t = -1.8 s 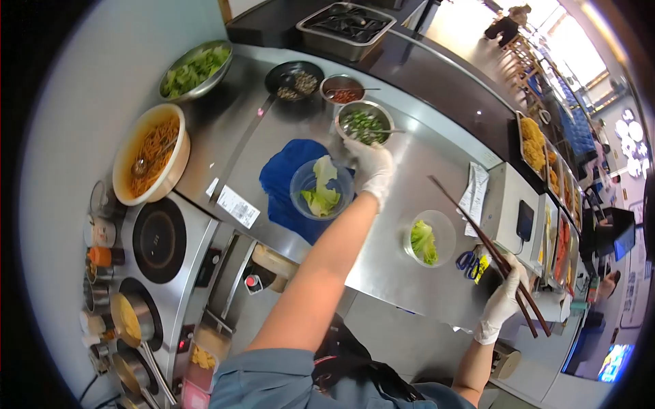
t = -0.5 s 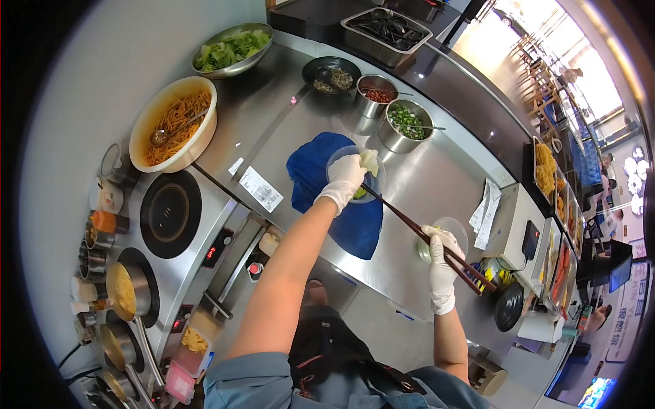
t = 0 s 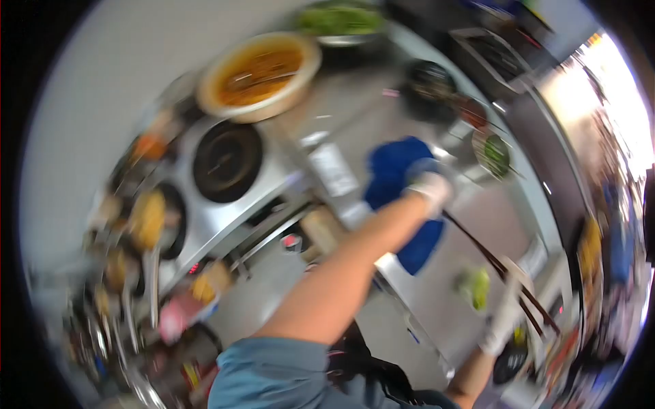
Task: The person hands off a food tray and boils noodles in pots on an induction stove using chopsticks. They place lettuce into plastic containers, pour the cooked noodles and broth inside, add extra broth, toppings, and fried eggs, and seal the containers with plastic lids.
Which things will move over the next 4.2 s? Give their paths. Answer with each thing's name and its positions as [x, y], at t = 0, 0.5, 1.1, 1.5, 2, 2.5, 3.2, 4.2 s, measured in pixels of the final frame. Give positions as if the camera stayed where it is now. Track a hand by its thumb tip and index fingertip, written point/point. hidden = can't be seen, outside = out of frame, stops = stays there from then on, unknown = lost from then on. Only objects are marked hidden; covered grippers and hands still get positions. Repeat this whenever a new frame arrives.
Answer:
long dark wooden chopsticks: [501, 271] [359, 202] [101, 302] [86, 310] [84, 298] [80, 307] hidden [83, 305]
left hand: [434, 197]/[433, 196] [279, 283]/[283, 276] [150, 336]/[154, 334] [122, 351]/[125, 339] [118, 346]/[125, 343] [196, 299]/[199, 294] [188, 273]/[193, 272] [124, 343]/[125, 340]
right hand: [513, 272]/[506, 266] [459, 281]/[450, 232] [87, 305]/[91, 292] [82, 309]/[85, 306] [83, 303]/[87, 302] [69, 293]/[74, 297] [65, 304]/[70, 298] [83, 309]/[85, 308]

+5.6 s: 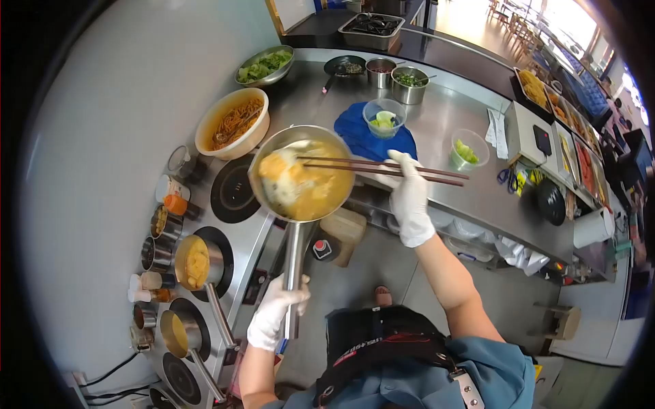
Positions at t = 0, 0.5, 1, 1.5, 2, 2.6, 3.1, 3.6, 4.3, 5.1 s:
long dark wooden chopsticks: [384, 169] [428, 127] [441, 105] [456, 111] [438, 100] [450, 65] [433, 82] [443, 85] [445, 78] [455, 88]
long-handled steel saucepan: [302, 174] [356, 112] [346, 88] [346, 88] [347, 89] [350, 89] [350, 90] [354, 87] [356, 90] [359, 93]
left hand: [306, 299]/[306, 284] [337, 185]/[335, 180] [324, 138]/[323, 137] [333, 135]/[328, 131] [339, 135]/[334, 131] [343, 134]/[336, 130] [343, 132]/[336, 126] [349, 127]/[342, 121] [351, 130]/[344, 124] [349, 132]/[339, 127]
right hand: [406, 157]/[393, 157] [454, 124]/[443, 121] [467, 106]/[457, 103] [477, 107]/[469, 106] [435, 97]/[432, 94] [450, 64]/[444, 58] [427, 85]/[422, 75] [439, 87]/[433, 80] [441, 78]/[435, 72] [450, 89]/[442, 82]

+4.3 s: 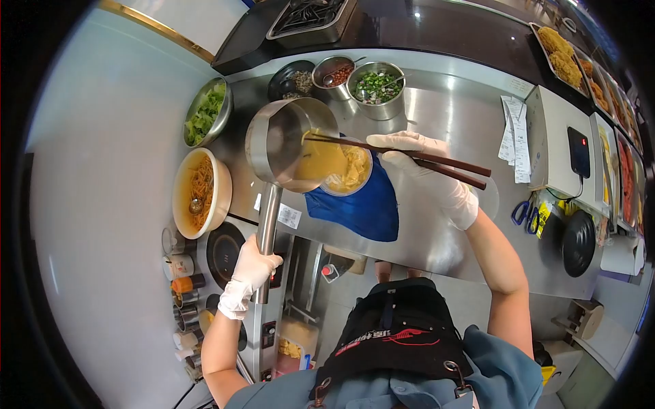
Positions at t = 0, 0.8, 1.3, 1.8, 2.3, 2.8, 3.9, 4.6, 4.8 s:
long dark wooden chopsticks: [399, 153] [417, 185] [438, 204] [448, 207] [447, 227] [267, 245] [190, 349] [190, 338] [191, 340]
long-handled steel saucepan: [293, 144] [298, 148] [292, 143] [307, 145] [302, 154] [167, 364] [219, 403] stops
left hand: [278, 258]/[271, 246] [277, 261]/[268, 247] [275, 263]/[264, 247] [274, 266]/[262, 252] [307, 274]/[295, 262] [231, 408]/[230, 395] [242, 408]/[244, 405] [239, 368]/[246, 362] [244, 365]/[247, 361]
right hand: [390, 160]/[377, 144] [406, 193]/[389, 178] [431, 210]/[422, 198] [439, 217]/[431, 201] [448, 222]/[440, 208] [298, 250]/[288, 232] [190, 349]/[188, 348] [189, 339]/[191, 339] [191, 341]/[192, 341]

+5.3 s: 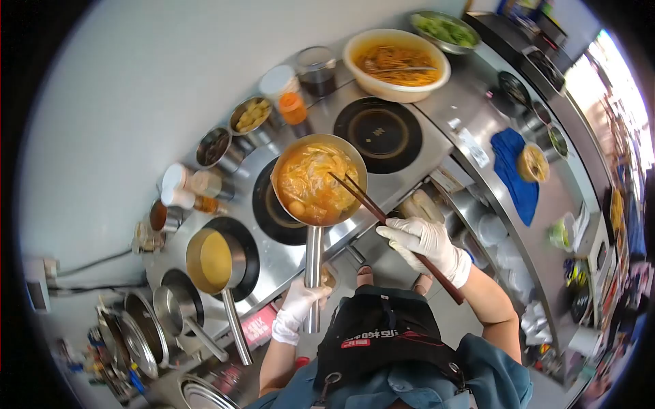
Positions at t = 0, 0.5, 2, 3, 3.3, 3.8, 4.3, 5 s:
long dark wooden chopsticks: [394, 231] [553, 280] [593, 274] [598, 281] [602, 281] [610, 291] [611, 277] [605, 282]
long-handled steel saucepan: [319, 180] [484, 203] [580, 199] [577, 198] [578, 199] [578, 201] [577, 200] [574, 196]
left hand: [331, 291]/[325, 283] [456, 316]/[453, 303] [568, 241]/[566, 231] [566, 245]/[564, 234] [568, 246]/[566, 235] [570, 247]/[568, 235] [576, 250]/[576, 238] [576, 248]/[575, 237]
right hand: [394, 244]/[384, 231] [556, 280]/[555, 272] [597, 295]/[595, 289] [601, 279]/[599, 276] [604, 274]/[603, 271] [611, 286]/[612, 283] [612, 274]/[614, 270] [605, 277]/[608, 275]

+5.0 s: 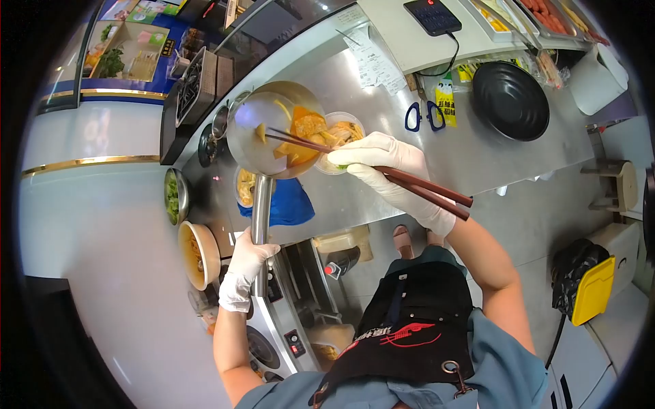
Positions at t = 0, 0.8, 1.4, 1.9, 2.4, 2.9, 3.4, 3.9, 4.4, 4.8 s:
long dark wooden chopsticks: [368, 167] [391, 176] [397, 183] [424, 215] [433, 240] [357, 131] [215, 390] [241, 373] [227, 385] [230, 385]
long-handled steel saucepan: hidden hidden hidden hidden hidden hidden [275, 391] [275, 391] [267, 394] [235, 376]
long-handled steel saucepan: [276, 131] [287, 129] [291, 130] [303, 123] [300, 116] [221, 241] [245, 365] [254, 354] stops
left hand: [278, 248]/[269, 237] [281, 249]/[270, 235] [278, 250]/[263, 237] [271, 250]/[260, 239] [265, 253]/[254, 242] [255, 354]/[260, 341] [275, 392]/[277, 390] [278, 399]/[279, 403] [289, 406]/[291, 404] outside
right hand: [350, 172]/[343, 162] [379, 170]/[372, 163] [380, 178]/[371, 166] [417, 201]/[408, 192] [426, 215]/[419, 206] [478, 124]/[445, 108] [230, 369]/[225, 373] [259, 362]/[253, 364] [247, 372]/[240, 376] [255, 382]/[250, 374]

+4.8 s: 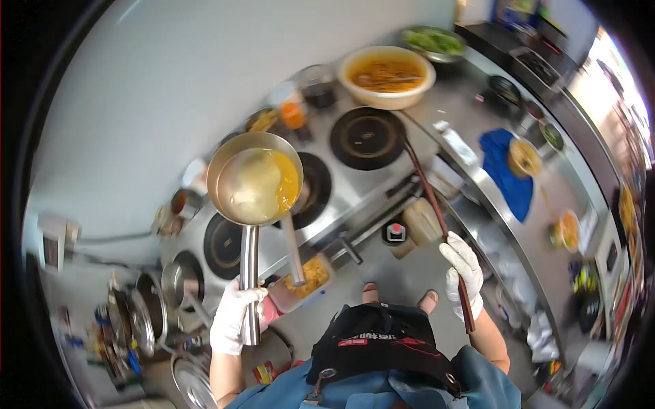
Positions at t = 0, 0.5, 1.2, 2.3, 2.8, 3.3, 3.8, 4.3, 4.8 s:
long dark wooden chopsticks: [444, 230] [597, 308] [617, 288] [253, 208] [152, 281] hidden hidden hidden hidden
long-handled steel saucepan: [255, 179] [504, 166] [570, 191] [209, 251] stops
long metal ladle: hidden hidden hidden hidden hidden [160, 313] [150, 310] [153, 308] [140, 307]
left hand: [263, 293]/[261, 285] [497, 276]/[489, 264] [566, 269]/[558, 263] [233, 298]/[237, 297] [232, 324]/[242, 324] [179, 400]/[184, 395] [173, 394]/[177, 390] [168, 375]/[171, 370] [186, 313]/[204, 313]
right hand: [448, 268]/[443, 249] [577, 335]/[577, 320] [604, 324]/[602, 309] [287, 217]/[268, 208] [159, 301]/[151, 300] [157, 299]/[157, 296] [154, 304]/[155, 302] [154, 298]/[156, 296] [140, 293]/[143, 290]

